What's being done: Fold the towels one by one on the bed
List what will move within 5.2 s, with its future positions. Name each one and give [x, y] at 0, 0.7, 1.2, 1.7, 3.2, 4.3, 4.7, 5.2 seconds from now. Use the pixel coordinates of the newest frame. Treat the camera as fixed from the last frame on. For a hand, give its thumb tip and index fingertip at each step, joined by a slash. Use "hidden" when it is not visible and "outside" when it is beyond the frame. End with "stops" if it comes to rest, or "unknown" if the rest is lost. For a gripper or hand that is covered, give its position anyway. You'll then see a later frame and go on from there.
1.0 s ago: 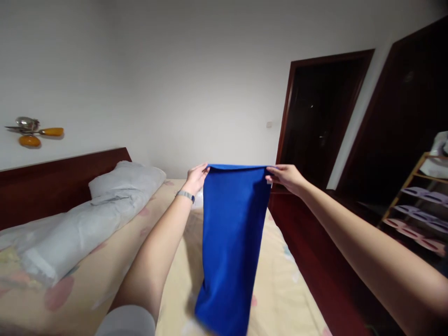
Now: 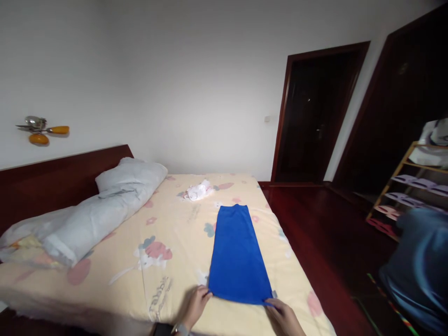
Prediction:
blue towel: [237, 252] [239, 264] [240, 263] [240, 263] [240, 263] [241, 263] [241, 270] [239, 266]
left hand: [214, 293]/[215, 300] [213, 311]/[214, 311] [213, 303]/[214, 308] [212, 301]/[213, 311] [219, 318]/[228, 307] [209, 318]/[220, 307] [208, 321]/[214, 312] [210, 305]/[210, 302]
right hand: [269, 305]/[263, 303] [280, 329]/[275, 325] [276, 315]/[275, 317] [276, 311]/[277, 315] [281, 303]/[281, 306] [287, 329]/[272, 315] outside/[278, 326] [281, 315]/[279, 312]

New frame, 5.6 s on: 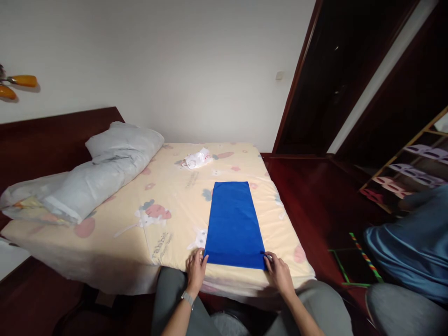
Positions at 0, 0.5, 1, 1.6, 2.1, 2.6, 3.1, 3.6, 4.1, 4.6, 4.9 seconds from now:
left hand: [206, 255]/[205, 249] [206, 254]/[208, 247] [218, 265]/[221, 250] [204, 259]/[215, 248] [203, 254]/[209, 248] [204, 256]/[207, 254] [205, 255]/[205, 250] [204, 255]/[206, 250] [218, 269]/[224, 255] [205, 259]/[211, 251] [205, 258]/[206, 255]
right hand: [265, 257]/[264, 254] [265, 256]/[265, 253] [263, 268]/[254, 252] [267, 266]/[258, 252] [268, 263]/[262, 257] [265, 261]/[262, 263] [266, 260]/[265, 261] [267, 260]/[268, 260] [264, 272]/[255, 256] [266, 262]/[261, 254] [269, 263]/[266, 261]

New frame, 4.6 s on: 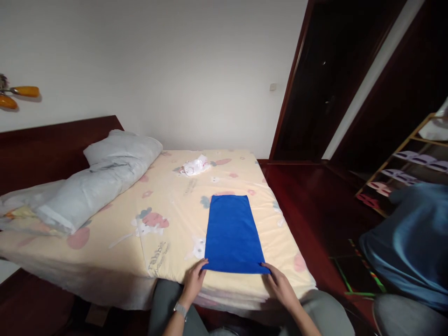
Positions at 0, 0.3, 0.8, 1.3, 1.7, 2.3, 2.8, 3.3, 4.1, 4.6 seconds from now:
blue towel: [232, 234] [233, 240] [233, 240] [233, 241] [233, 240] [233, 238] [233, 245] [233, 246] [233, 241] [233, 249]
left hand: [204, 269]/[209, 261] [204, 268]/[205, 265] [201, 267]/[203, 257] [202, 269]/[205, 261] [222, 282]/[228, 266] [203, 265]/[209, 260] [205, 269]/[203, 257] [201, 270]/[206, 259] [203, 265]/[204, 259] [201, 267]/[202, 257]
right hand: [267, 272]/[261, 264] [269, 273]/[266, 271] [267, 273]/[265, 269] [267, 273]/[267, 263] [260, 284]/[250, 265] [267, 269]/[263, 264] [265, 271]/[264, 266] [271, 274]/[264, 263] [267, 270]/[264, 264] [265, 270]/[264, 261]

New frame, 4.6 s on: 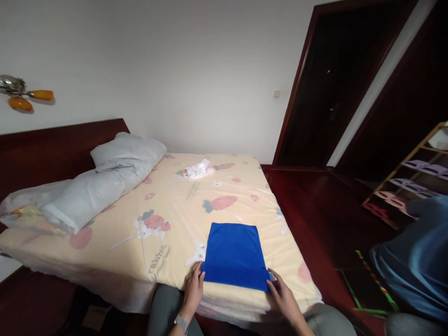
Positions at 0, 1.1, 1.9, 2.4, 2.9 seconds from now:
blue towel: [235, 256] [236, 257] [236, 265] [236, 258] [237, 254]
left hand: [202, 273]/[203, 263] [204, 271]/[205, 265] [202, 279]/[209, 265] [205, 269]/[207, 258] [208, 253]/[207, 248]
right hand: [268, 280]/[267, 270] [271, 280]/[267, 277] [272, 290]/[264, 274] [268, 280]/[264, 269] unknown

